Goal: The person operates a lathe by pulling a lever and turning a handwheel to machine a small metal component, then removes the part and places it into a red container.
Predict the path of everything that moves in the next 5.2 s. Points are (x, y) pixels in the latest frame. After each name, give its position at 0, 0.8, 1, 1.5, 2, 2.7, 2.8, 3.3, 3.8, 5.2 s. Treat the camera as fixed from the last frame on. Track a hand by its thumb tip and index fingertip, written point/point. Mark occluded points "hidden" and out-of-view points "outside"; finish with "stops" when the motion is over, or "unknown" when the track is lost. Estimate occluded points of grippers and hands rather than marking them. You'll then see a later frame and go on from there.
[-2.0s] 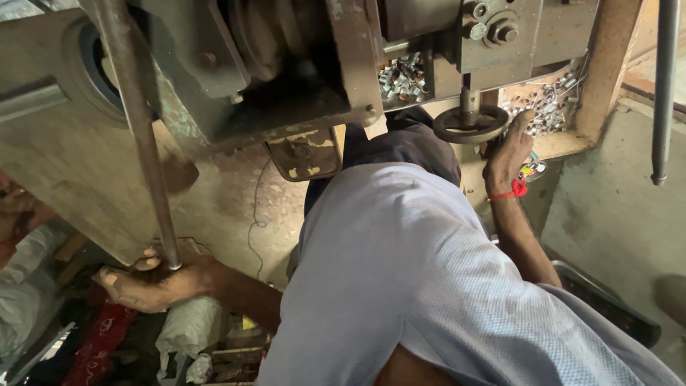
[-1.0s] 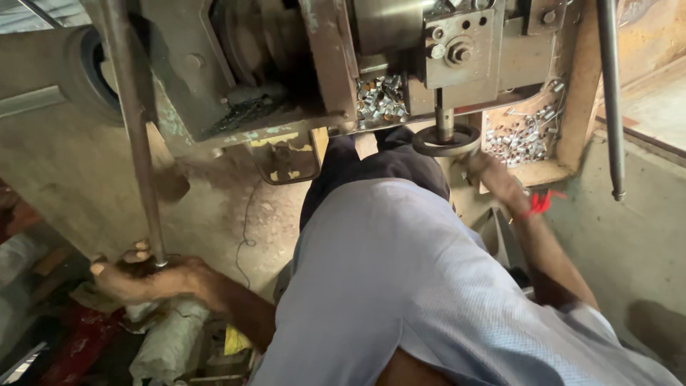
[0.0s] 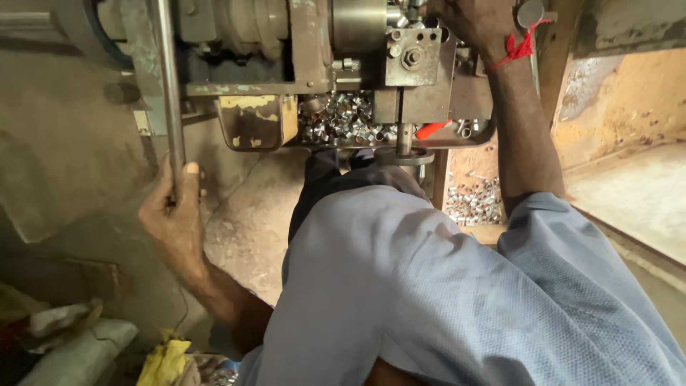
long steel lever with knob end: (170, 86) (151, 83) (139, 72) (106, 50) (102, 49) (106, 50) (107, 53) (113, 69) (116, 86) (194, 131)
small shiny metal ring: hidden (454, 45) (437, 59) (430, 76) (432, 91) (418, 95) (409, 97) (387, 95) (364, 95) (302, 167)
orange-handled hand tool: (431, 130) (431, 130) (431, 130) (431, 130) (431, 130) (431, 130) (431, 130) (431, 130) (431, 130) (419, 108)
left hand: (193, 169)/(176, 154) (190, 178)/(175, 168) (179, 174)/(161, 161) (145, 161)/(129, 143) (144, 162)/(123, 144) (151, 161)/(129, 141) (153, 161)/(131, 141) (148, 166)/(125, 152) (149, 187)/(150, 185) (296, 176)/(296, 153)
right hand: (433, 8)/(444, 6) (451, 65)/(474, 27) (428, 76)/(456, 28) (454, 92)/(430, 63) (464, 93)/(433, 101) (449, 98)/(417, 105) (424, 95)/(405, 102) (387, 110)/(390, 104) (353, 115)/(371, 107) (401, 106)/(411, 107)

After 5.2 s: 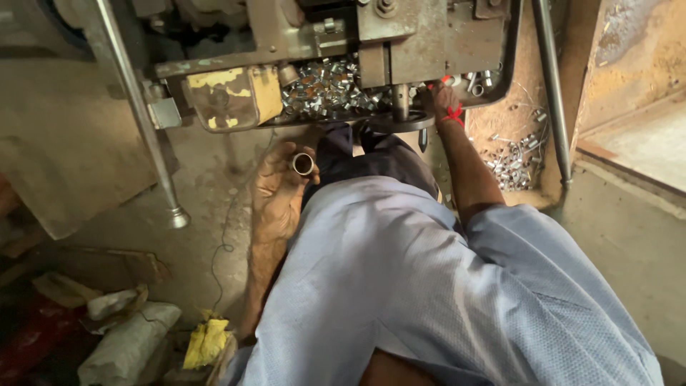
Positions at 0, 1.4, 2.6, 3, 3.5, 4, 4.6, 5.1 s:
long steel lever with knob end: (132, 91) (132, 91) (132, 91) (132, 91) (132, 91) (132, 91) (132, 91) (156, 113)
small shiny metal ring: (303, 164) (370, 132) (378, 162) (375, 180) (338, 163) hidden hidden hidden
orange-handled hand tool: (442, 81) (428, 128) (426, 158) (409, 177) (460, 147) (460, 141) (464, 88) (464, 88)
left hand: (298, 174)/(296, 149) (367, 148)/(367, 113) (392, 185)/(388, 145) (384, 196)/(384, 168) (352, 175)/(345, 157) (336, 116)/(337, 119) (260, 148)/(256, 137) (196, 206)/(166, 184)
right hand: (421, 81)/(432, 82) (450, 147)/(461, 131) (427, 173)/(429, 142) (402, 195)/(404, 157) (453, 161)/(453, 133) (455, 136)/(453, 135) (485, 94)/(505, 81) unknown

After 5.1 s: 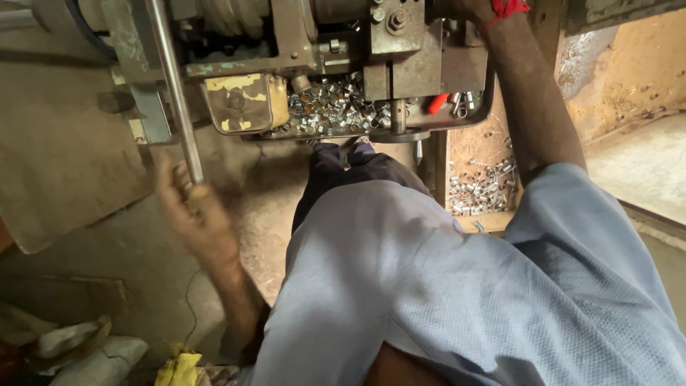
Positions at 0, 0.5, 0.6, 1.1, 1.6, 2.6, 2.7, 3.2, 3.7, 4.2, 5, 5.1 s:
long steel lever with knob end: (174, 86) (177, 92) (178, 93) (180, 93) (184, 93) (193, 85) (198, 87) (189, 87) (190, 84) (181, 108) (168, 151) (165, 153)
left hand: (200, 183)/(168, 166) (222, 168)/(194, 155) (220, 168)/(196, 156) (220, 171)/(200, 159) (223, 172)/(205, 163) (226, 167)/(232, 157) (227, 164)/(232, 156) (224, 160)/(226, 154) (226, 160)/(221, 148) (215, 181)/(197, 147) (187, 159)/(156, 138) (179, 153)/(152, 135)

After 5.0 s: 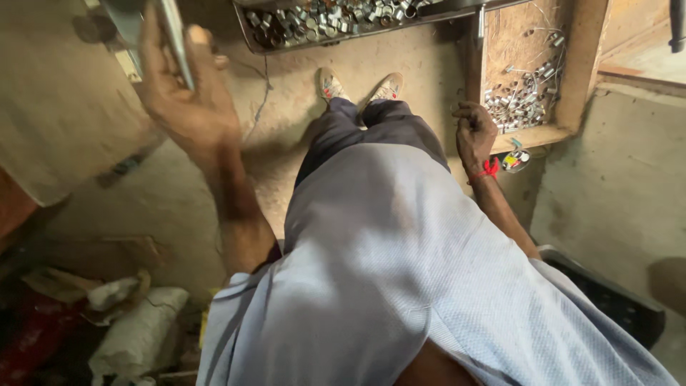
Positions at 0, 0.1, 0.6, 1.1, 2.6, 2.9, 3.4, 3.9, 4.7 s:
long steel lever with knob end: (171, 21) (168, 28) (162, 40) (181, 10) outside outside outside outside outside
round metal handwheel: (456, 11) (456, 11) (456, 11) (456, 11) outside outside outside outside outside
left hand: (198, 38)/(151, 5) (186, 31)/(146, 4) (166, 15)/(162, 7) (195, 12)/outside (295, 32)/(257, 7) (254, 16)/(229, 2) (93, 66)/(108, 41) (44, 93)/(49, 66) outside
right hand: (467, 120)/(458, 115) (473, 120)/(465, 118) (497, 146)/(494, 140) (489, 144)/(485, 140) (450, 25)/(455, 27) (446, 34)/(452, 36) (450, 31)/(456, 32) (442, 26)/(449, 26) (422, 14)/(428, 13)

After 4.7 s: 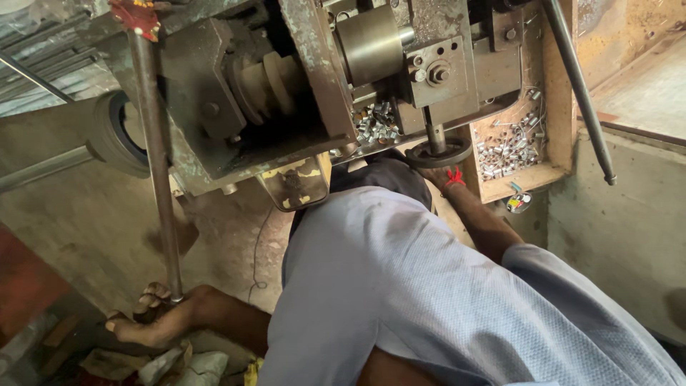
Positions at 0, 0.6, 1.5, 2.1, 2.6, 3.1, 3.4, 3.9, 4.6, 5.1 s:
long steel lever with knob end: (156, 155) (147, 156) (147, 162) (147, 157) (142, 158) (144, 155) (144, 157) (157, 159) (143, 161) (144, 160)
round metal handwheel: (437, 152) (435, 150) (432, 149) (429, 145) stops
left hand: (111, 330)/(113, 306) (107, 322)/(103, 299) (105, 323)/(103, 302) (104, 320)/(109, 295) (110, 319)/(105, 300) (108, 318)/(109, 298) (103, 317)/(102, 296) (162, 281)/(127, 311) (103, 317)/(104, 298) (103, 318)/(104, 297)
right hand: (403, 153)/(409, 149) (455, 167)/(450, 175) (422, 160)/(422, 156) (465, 147)/(440, 173) (480, 140)/(454, 170) (460, 144)/(449, 171) (426, 158)/(424, 153) (439, 156)/(440, 151) (413, 162)/(412, 157) (474, 140)/(449, 157)

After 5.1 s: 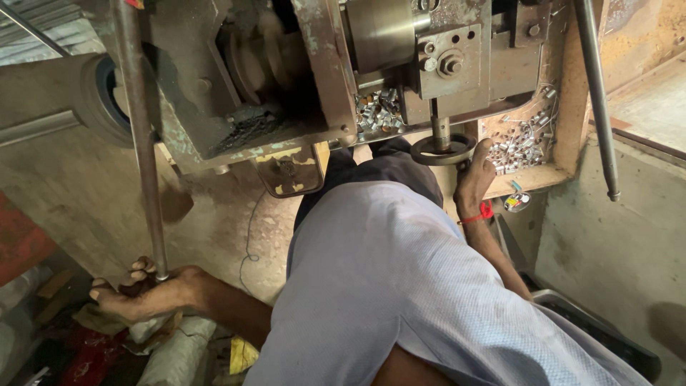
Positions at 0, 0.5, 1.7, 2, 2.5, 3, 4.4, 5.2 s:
left hand: (96, 296)/(98, 273) (110, 299)/(101, 280) (94, 299)/(101, 277) (94, 297)/(98, 275) (93, 299)/(99, 277) (91, 303)/(100, 279) (93, 302)/(103, 281) (95, 297)/(102, 279)
right hand: (491, 141)/(461, 155) (438, 153)/(426, 164) (435, 151)/(431, 157) (464, 149)/(446, 164) (478, 143)/(461, 172) (436, 164)/(441, 162) (485, 141)/(457, 147) (443, 169)/(435, 167)

